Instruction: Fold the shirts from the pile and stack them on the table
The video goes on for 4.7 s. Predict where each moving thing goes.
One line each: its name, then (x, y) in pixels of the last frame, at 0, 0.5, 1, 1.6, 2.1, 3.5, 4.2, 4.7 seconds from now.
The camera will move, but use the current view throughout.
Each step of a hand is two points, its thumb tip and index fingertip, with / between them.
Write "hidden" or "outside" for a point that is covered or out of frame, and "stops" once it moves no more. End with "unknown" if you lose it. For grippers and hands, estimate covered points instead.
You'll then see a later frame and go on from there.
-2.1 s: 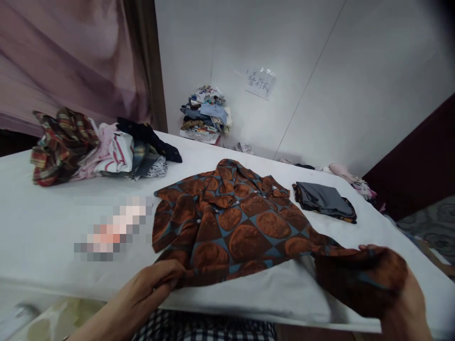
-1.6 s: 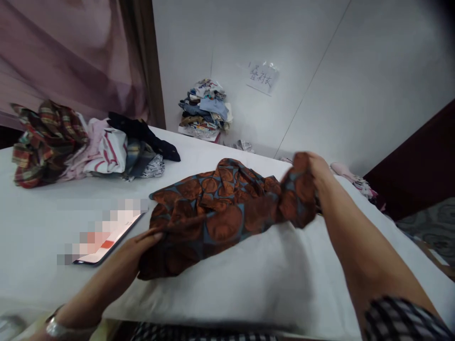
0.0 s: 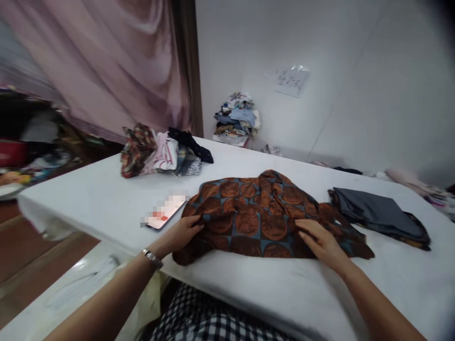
brown shirt with circle pattern: (257, 218) (262, 221) (253, 216) (252, 218) (258, 211) (249, 213) (254, 212) (256, 226)
left hand: (204, 225)/(207, 228) (205, 192)/(199, 190) (211, 178)/(209, 178) (219, 213)/(217, 206) (210, 204)/(205, 205) unknown
right hand: (304, 235)/(297, 226) (293, 242)/(288, 230) (294, 237)/(289, 228) (308, 198)/(310, 201) (364, 170)/(366, 171) (350, 240)/(335, 230) (338, 251)/(321, 239) (338, 243)/(321, 230)

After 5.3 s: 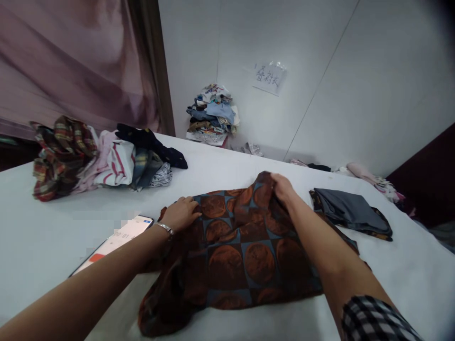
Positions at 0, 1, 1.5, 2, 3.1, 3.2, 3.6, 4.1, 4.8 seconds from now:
brown shirt with circle pattern: (242, 250) (243, 242) (256, 258) (252, 262) (247, 260) (249, 259) (253, 266) (252, 257) (247, 254)
left hand: (200, 213)/(198, 210) (191, 194)/(193, 192) (188, 250)/(201, 251) (191, 278)/(200, 281) (292, 322)/(291, 317) (290, 316)/(289, 315) (256, 284)/(260, 277) (223, 231)/(221, 223) (196, 234)/(188, 218)
right hand: (266, 178)/(266, 182) (304, 155)/(302, 152) (365, 230)/(359, 230) (369, 248)/(358, 245) (296, 205)/(289, 195) (289, 204)/(283, 197) (331, 209)/(327, 206) (324, 207)/(322, 207) (306, 211)/(302, 207)

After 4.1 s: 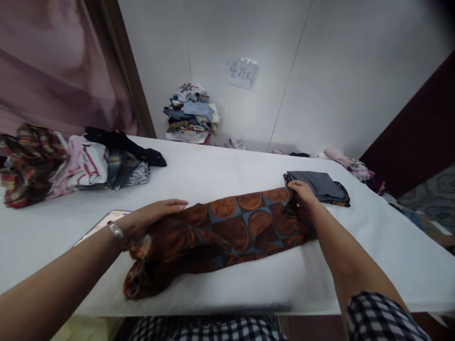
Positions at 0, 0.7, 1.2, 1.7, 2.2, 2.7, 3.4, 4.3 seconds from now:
brown shirt with circle pattern: (224, 232) (222, 233) (214, 231) (218, 234) (225, 233) (245, 228) (261, 224) (249, 230)
left hand: (189, 209)/(193, 206) (173, 220)/(167, 209) (169, 225)/(168, 225) unknown
right hand: (289, 185)/(289, 186) (274, 191)/(272, 188) (284, 203)/(284, 198) (288, 201)/(290, 200) (268, 205)/(267, 194) (222, 232)/(219, 217) (273, 205)/(274, 195) (238, 227)/(235, 214)

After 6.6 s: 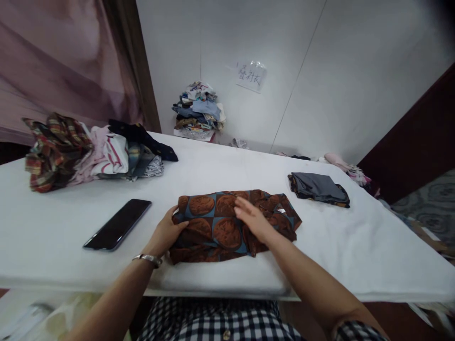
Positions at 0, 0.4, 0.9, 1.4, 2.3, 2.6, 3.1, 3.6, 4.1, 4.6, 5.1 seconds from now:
brown shirt with circle pattern: (231, 225) (251, 222) (254, 221) (254, 216) (251, 224) (251, 221) (261, 174) (241, 229) (242, 231) (242, 234) (239, 230)
left hand: (188, 220)/(181, 206) (233, 196)/(224, 180) (245, 228)/(245, 217) (254, 247)/(260, 241) (252, 200)/(250, 190) (255, 199)/(253, 196) (244, 166)/(242, 164) (218, 245)/(216, 242) (221, 211)/(222, 203) (224, 225)/(224, 215) (235, 245)/(240, 247)
right hand: (239, 208)/(238, 197) (248, 201)/(234, 205) (262, 216)/(262, 200) (265, 223)/(270, 203) (276, 246)/(271, 248) (260, 228)/(261, 230) (282, 197)/(287, 195) unknown

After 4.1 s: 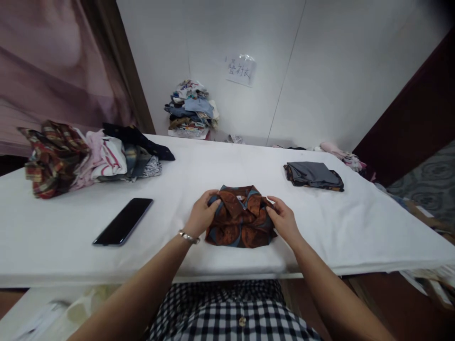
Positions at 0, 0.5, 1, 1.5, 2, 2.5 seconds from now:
left hand: (219, 202)/(220, 195) (223, 213)/(223, 204) (235, 231)/(240, 232) (233, 242)/(239, 231) stops
right hand: (265, 208)/(264, 199) (266, 217)/(263, 202) (248, 242)/(245, 222) (277, 208)/(275, 204) (266, 216)/(263, 204) (266, 205)/(265, 198)

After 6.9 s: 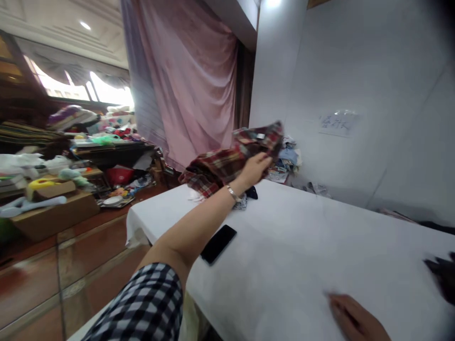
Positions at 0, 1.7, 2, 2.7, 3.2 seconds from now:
red and brown plaid shirt: (231, 161) (361, 309) (355, 297) (347, 278) (340, 272)
left hand: (270, 160)/(272, 162) (325, 254)/(317, 250) unknown

